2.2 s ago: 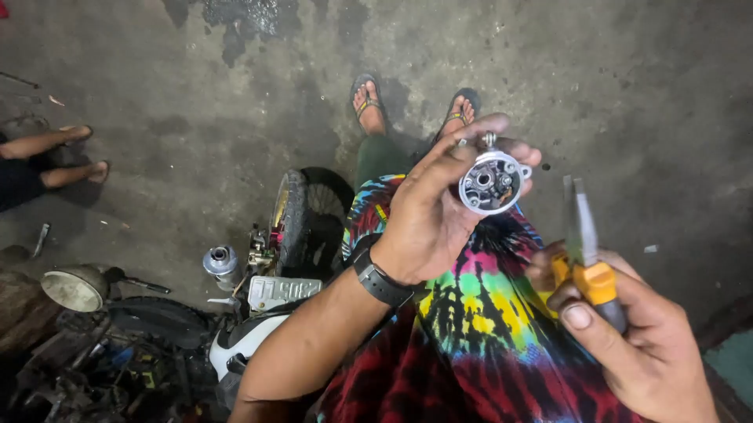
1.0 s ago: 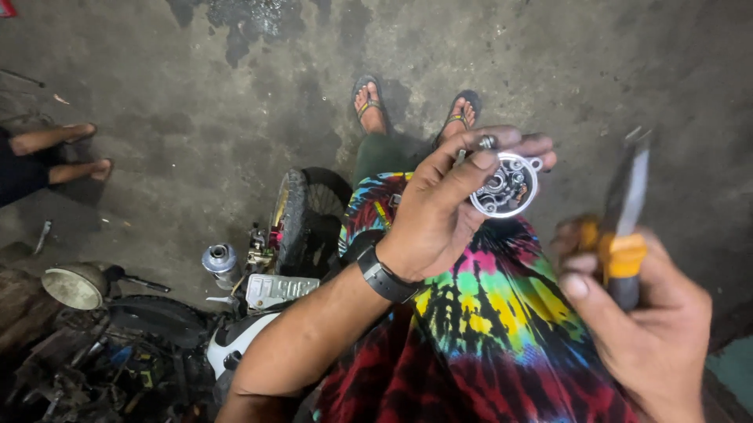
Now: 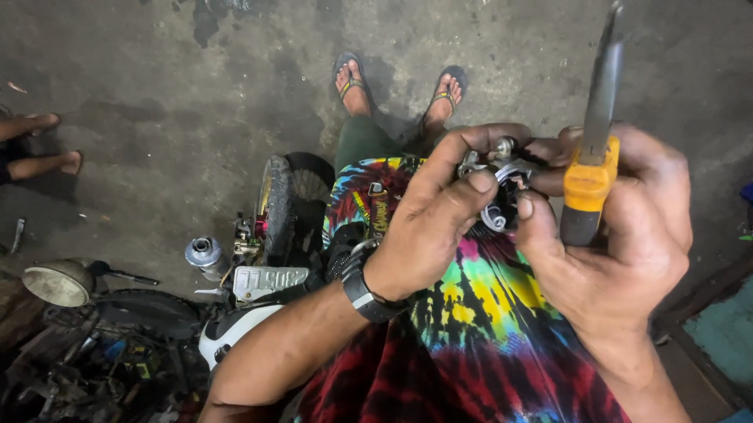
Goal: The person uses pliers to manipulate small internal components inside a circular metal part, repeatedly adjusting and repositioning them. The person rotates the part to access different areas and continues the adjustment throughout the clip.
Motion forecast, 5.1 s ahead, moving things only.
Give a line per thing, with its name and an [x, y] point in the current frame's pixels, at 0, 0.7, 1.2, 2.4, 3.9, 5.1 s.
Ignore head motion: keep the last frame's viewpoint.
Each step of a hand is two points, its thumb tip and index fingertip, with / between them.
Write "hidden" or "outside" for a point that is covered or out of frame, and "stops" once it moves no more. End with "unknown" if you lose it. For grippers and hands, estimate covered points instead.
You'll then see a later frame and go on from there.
round metal motor end cap: [504, 188] [493, 196] [488, 188] [490, 204] [486, 205] [481, 215]
yellow-handled needle-nose pliers: [592, 165] [577, 179] [634, 279] [588, 297] [572, 285] [556, 302]
left hand: [492, 175]/[515, 139] [525, 209]/[498, 140] [507, 207]/[500, 133] [494, 231]/[510, 162] [482, 226]/[506, 160] [475, 235]/[499, 177]
right hand: [531, 183]/[543, 177] [522, 206]/[532, 194] [678, 339]/[586, 316] [640, 319]/[644, 371] [622, 298]/[632, 353] [609, 319]/[556, 309]

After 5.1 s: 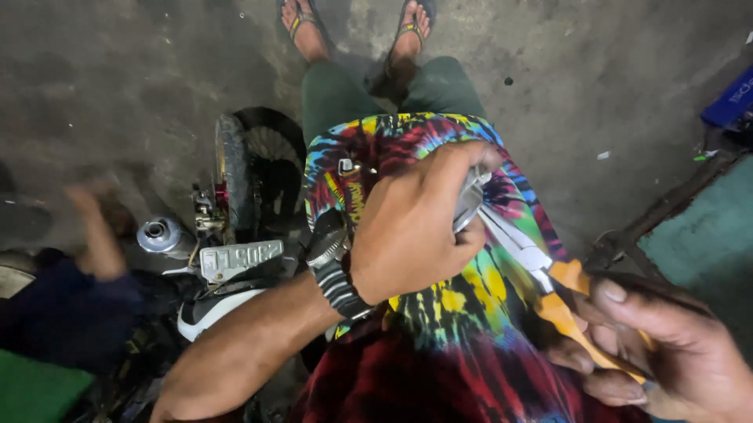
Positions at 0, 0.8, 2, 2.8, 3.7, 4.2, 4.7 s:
round metal motor end cap: [469, 200] [464, 206] [463, 222] [481, 198] [548, 201] [546, 212] [561, 216]
yellow-handled needle-nose pliers: [548, 280] [538, 280] [689, 215] [722, 184] [712, 152] outside outside
left hand: [463, 222]/[490, 154] [458, 217]/[483, 165] [468, 259]/[504, 136] [483, 221]/[501, 110] [570, 191]/[586, 98] [518, 127]/[590, 143] [531, 133]/[610, 144]
right hand: [606, 298]/[548, 286] [586, 300]/[534, 293] [652, 263]/[718, 204] [714, 237]/[683, 136] [696, 157]/[727, 106] [704, 172]/outside [695, 180]/[686, 161]

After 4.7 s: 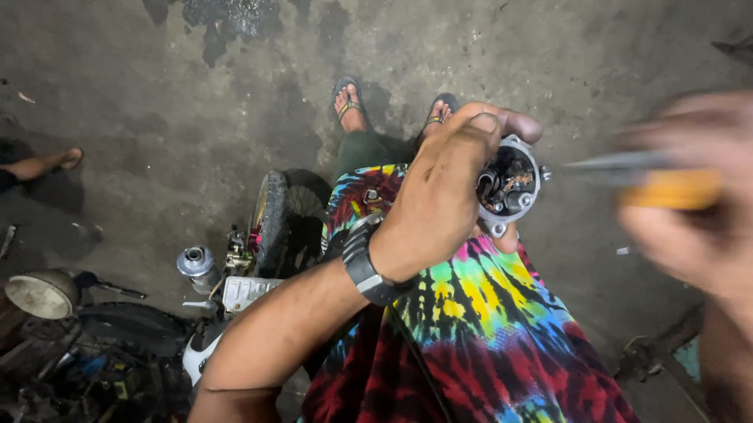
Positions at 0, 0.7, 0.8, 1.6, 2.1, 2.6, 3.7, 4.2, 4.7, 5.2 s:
round metal motor end cap: [508, 183] [507, 196] [510, 202] [419, 110] [433, 86] [497, 167] [511, 163] [506, 159] [495, 139] [497, 142]
yellow-handled needle-nose pliers: [659, 179] [701, 175] [712, 160] [643, 180] [655, 185] [640, 195] [631, 200] [624, 187] [605, 168] [601, 230]
left hand: [481, 120]/[539, 145] [485, 132]/[537, 139] [489, 144]/[550, 142] [396, 74]/[469, 57] [409, 38]/[487, 13] [471, 104]/[534, 85] [504, 91]/[532, 82] [493, 86]/[520, 74] [476, 73]/[518, 57] [476, 78]/[521, 69]
right hand: [610, 184]/[605, 174] [646, 165]/[661, 127] [642, 169]/[675, 138] [590, 189]/[634, 189] [592, 190]/[640, 168] [565, 215]/[645, 163] [538, 205]/[605, 173] [537, 197]/[599, 163] [520, 184]/[589, 150] [523, 201]/[554, 183]

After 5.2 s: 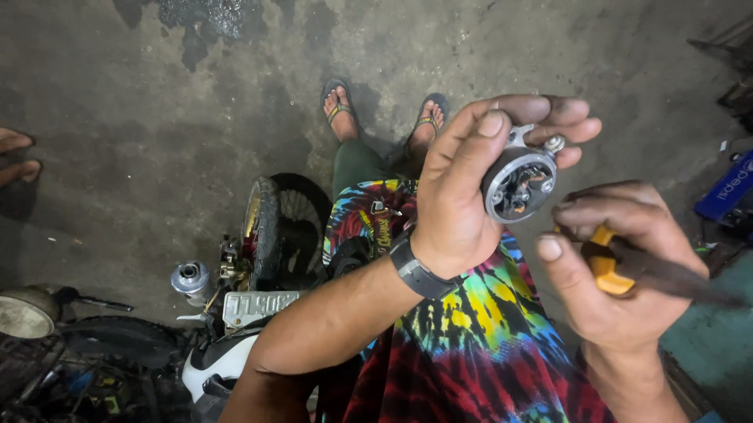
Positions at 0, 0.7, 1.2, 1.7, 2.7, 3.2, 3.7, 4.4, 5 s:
round metal motor end cap: [520, 182] [534, 184] [534, 182] [517, 173] [510, 180] [506, 186] [492, 184] [452, 223] [485, 262]
yellow-handled needle-nose pliers: [620, 264] [626, 238] [601, 203] [593, 175] [592, 197] [596, 219] [605, 226] [615, 234] [567, 203]
left hand: [499, 120]/[544, 113] [516, 133]/[555, 118] [527, 160]/[554, 129] [513, 121]/[536, 106] [502, 120]/[529, 115] [498, 135]/[531, 113] [493, 151]/[524, 124] [424, 176]/[435, 200] [460, 219]/[520, 250]
right hand: [542, 234]/[571, 216] [561, 204]/[580, 201] [531, 164]/[558, 173] [542, 181]/[549, 185] [527, 200]/[547, 185] [532, 210]/[558, 198] [541, 219]/[567, 217] [567, 225]/[577, 214] [581, 202]/[506, 136]

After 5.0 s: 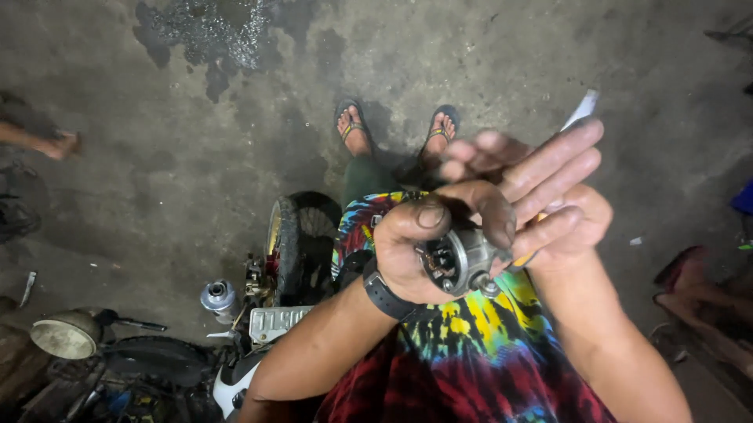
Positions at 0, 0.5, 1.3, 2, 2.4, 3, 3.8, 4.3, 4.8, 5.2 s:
round metal motor end cap: [461, 258] [439, 245] [499, 227] [517, 231] [511, 226] [504, 219] [503, 208] [487, 211] stops
yellow-handled needle-nose pliers: [547, 200] [552, 189] [647, 251] [630, 256] [616, 247] [651, 246] [627, 244] [600, 248] [560, 244] [556, 239]
left hand: [436, 219]/[494, 246] [405, 220]/[468, 216] [495, 175]/[530, 170] [521, 191]/[540, 184] [511, 183]/[530, 182] [504, 174]/[522, 178] [494, 173]/[529, 168] [478, 159]/[518, 187] [473, 160]/[514, 183] [469, 158]/[512, 181]
right hand: [560, 198]/[484, 140] [565, 205]/[493, 139] [594, 241]/[615, 227] [556, 243]/[586, 238] [546, 241]/[574, 231] [616, 263]/[662, 177] [589, 253]/[630, 207] [572, 268]/[607, 211] [543, 265]/[557, 224] [545, 266]/[561, 217]

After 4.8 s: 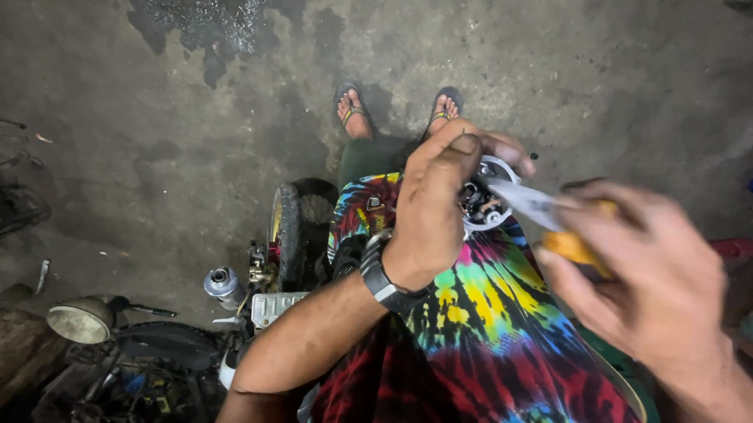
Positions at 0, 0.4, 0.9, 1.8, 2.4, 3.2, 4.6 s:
round metal motor end cap: [487, 194] [483, 194] [482, 192] [486, 185] [486, 181] [474, 188] [521, 174]
yellow-handled needle-nose pliers: [565, 229] [561, 224] [622, 230] [651, 236] [644, 235] [697, 219] [608, 236]
left hand: [471, 140]/[515, 164] [466, 138]/[513, 162] [457, 137]/[506, 164] [450, 143]/[501, 162] [456, 137]/[487, 159] [445, 132]/[508, 146] [508, 182]/[524, 154]
right hand: [546, 251]/[562, 208] [548, 252]/[566, 200] [585, 247]/[615, 226] [602, 252]/[651, 221] [603, 255]/[656, 205] [638, 239]/[647, 195] [548, 198]/[557, 194]

